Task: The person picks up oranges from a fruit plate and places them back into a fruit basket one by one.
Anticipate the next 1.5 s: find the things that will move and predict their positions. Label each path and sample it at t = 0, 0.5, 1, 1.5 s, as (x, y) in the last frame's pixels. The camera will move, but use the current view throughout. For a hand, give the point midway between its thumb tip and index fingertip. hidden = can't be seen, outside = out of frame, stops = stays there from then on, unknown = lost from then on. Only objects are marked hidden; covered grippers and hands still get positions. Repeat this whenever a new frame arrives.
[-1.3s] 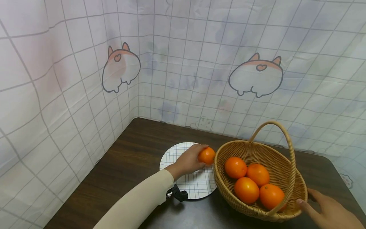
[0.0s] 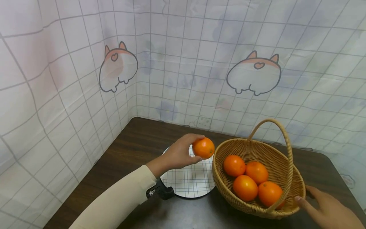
orange: (204, 148) (211, 148) (223, 156) (228, 169)
left hand: (202, 147) (208, 147) (220, 154) (225, 159)

